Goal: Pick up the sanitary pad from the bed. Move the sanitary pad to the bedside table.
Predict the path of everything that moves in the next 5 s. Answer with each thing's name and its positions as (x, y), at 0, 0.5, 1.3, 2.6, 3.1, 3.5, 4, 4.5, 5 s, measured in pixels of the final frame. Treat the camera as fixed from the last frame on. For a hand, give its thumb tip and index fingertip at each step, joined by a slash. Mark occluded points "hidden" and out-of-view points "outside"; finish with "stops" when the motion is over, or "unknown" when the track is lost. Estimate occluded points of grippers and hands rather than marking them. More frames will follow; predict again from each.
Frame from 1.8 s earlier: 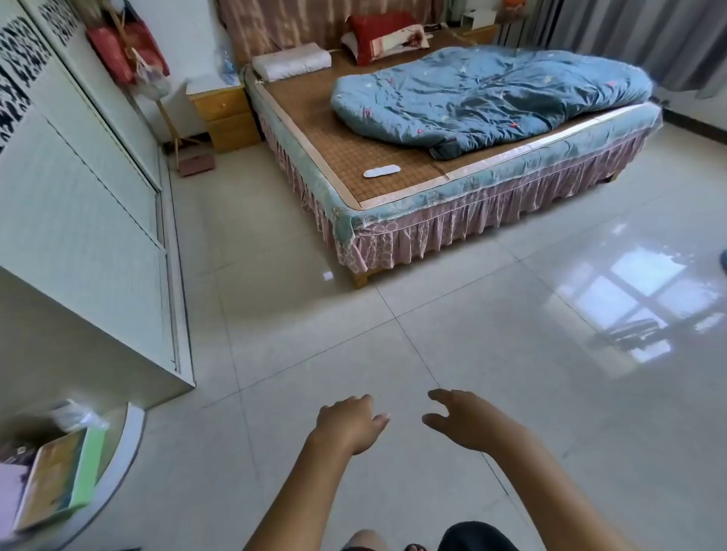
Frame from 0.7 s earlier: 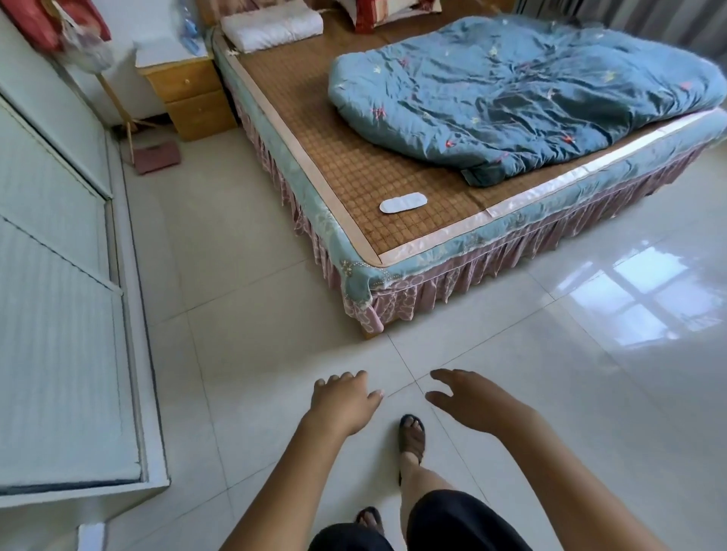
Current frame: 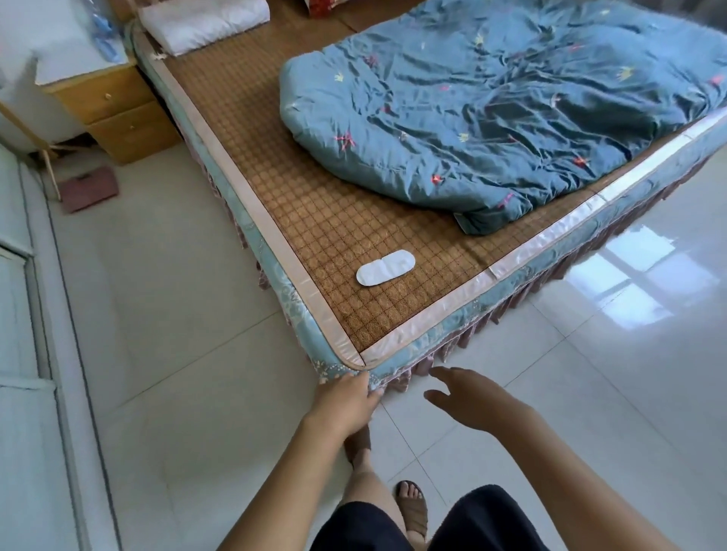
white sanitary pad with floral back: (385, 268) (385, 268) (386, 271) (306, 278) (126, 319) (66, 269) (11, 152) outside outside
left hand: (379, 386)/(364, 384) (364, 290)/(352, 295) (358, 288)/(348, 291) (257, 308)/(244, 311) (37, 343)/(35, 345) outside outside outside outside
right hand: (425, 388)/(426, 366) (404, 288)/(405, 278) (382, 280)/(384, 261) (297, 263)/(297, 261) (119, 290)/(125, 294) (62, 240)/(70, 246) (24, 141)/(20, 141) (3, 78)/(1, 78) (5, 20)/(2, 19)

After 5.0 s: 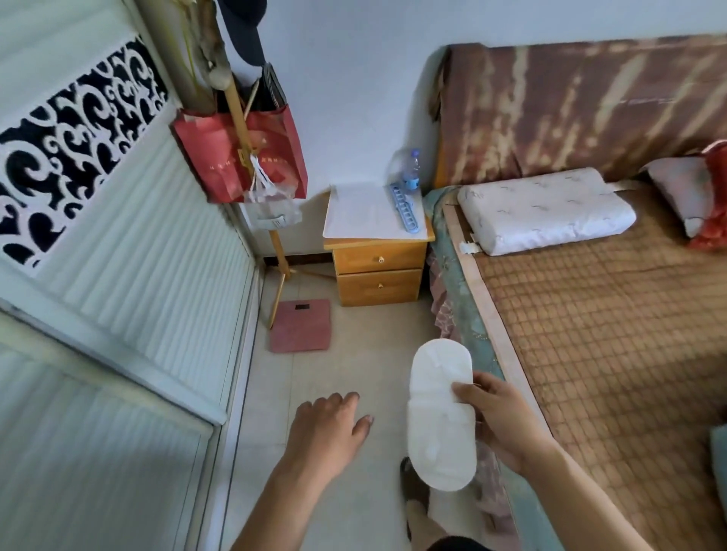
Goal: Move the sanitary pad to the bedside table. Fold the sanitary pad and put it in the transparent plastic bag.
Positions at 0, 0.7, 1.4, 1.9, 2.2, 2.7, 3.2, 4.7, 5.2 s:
white sanitary pad with floral back: (441, 414) (412, 247) (392, 184) (391, 152) (387, 144) (373, 150) (372, 163) (361, 227) (361, 228)
left hand: (374, 409)/(358, 392) (370, 224)/(361, 230) (361, 161)/(356, 166) (378, 131)/(379, 137) (374, 135)/(374, 137) (359, 127)/(367, 131) (364, 139)/(364, 138) (351, 203)/(349, 203) (352, 200)/(351, 204)
right hand: (453, 385)/(447, 378) (416, 210)/(414, 209) (394, 153)/(392, 153) (394, 126)/(393, 125) (392, 118)/(391, 116) (384, 131)/(377, 125) (376, 136)/(376, 140) (363, 195)/(360, 185) (363, 200)/(359, 189)

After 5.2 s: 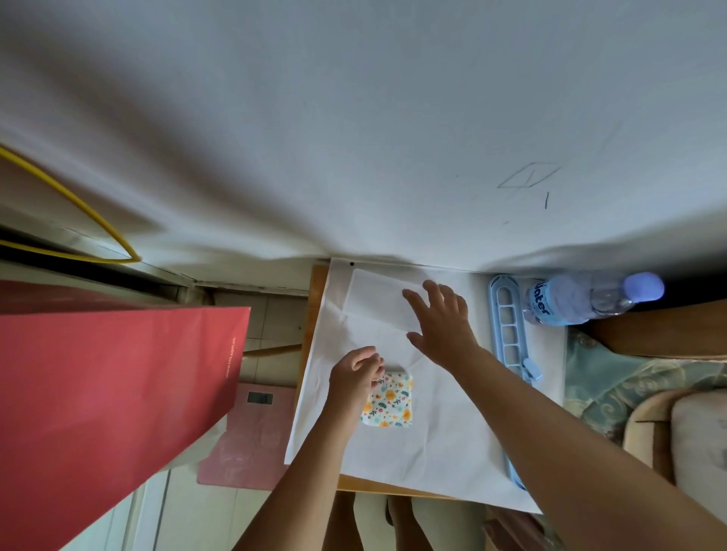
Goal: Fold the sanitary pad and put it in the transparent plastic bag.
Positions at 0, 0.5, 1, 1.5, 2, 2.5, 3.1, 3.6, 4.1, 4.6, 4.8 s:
transparent plastic case with flap: (392, 301) (418, 372) (404, 371) (403, 384) (400, 369) (411, 370) (402, 303) (390, 299) (393, 322) stops
left hand: (381, 355)/(378, 350) (393, 373)/(374, 335) (398, 407)/(373, 344) (398, 404)/(367, 346) (388, 385)/(363, 336) (378, 389)/(361, 340) (364, 351)/(353, 344) (360, 306)/(339, 287) (339, 335)/(331, 335) (340, 338)/(332, 340) (345, 355)/(331, 352)
right hand: (410, 331)/(407, 288) (429, 380)/(416, 344) (426, 402)/(417, 359) (424, 398)/(416, 366) (419, 388)/(428, 346) (443, 334)/(443, 319) (430, 279)/(425, 276) (409, 349)/(418, 299) (424, 306)/(432, 299) (451, 284)/(467, 278) (457, 316)/(469, 304)

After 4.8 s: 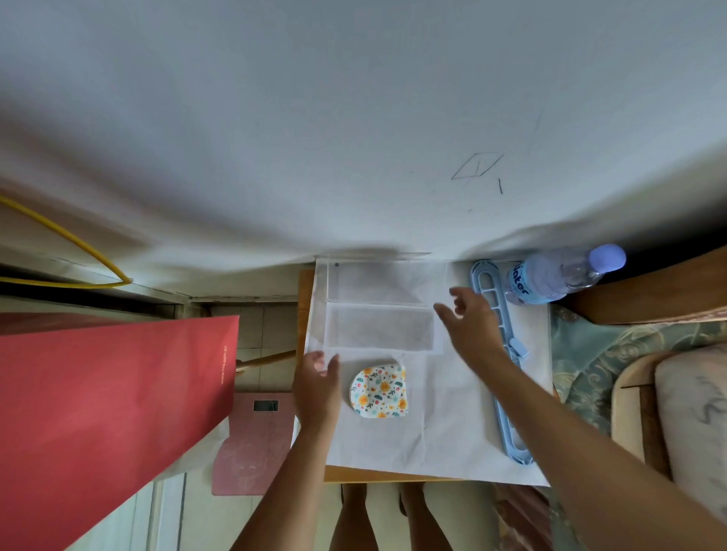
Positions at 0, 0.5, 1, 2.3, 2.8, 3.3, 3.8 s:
white sanitary pad with floral back: (379, 390) (378, 391) (385, 345) (391, 319) stops
left hand: (335, 353)/(323, 352) (365, 387)/(354, 380) (356, 340)/(351, 336) (336, 303)/(329, 280) (335, 297)/(326, 261) (362, 411)/(371, 359) (372, 381)/(378, 333)
right hand: (438, 304)/(449, 292) (396, 389)/(402, 380) (406, 340)/(416, 333) (427, 309)/(423, 286) (437, 288)/(433, 262) (407, 427)/(402, 368) (404, 382)/(396, 333)

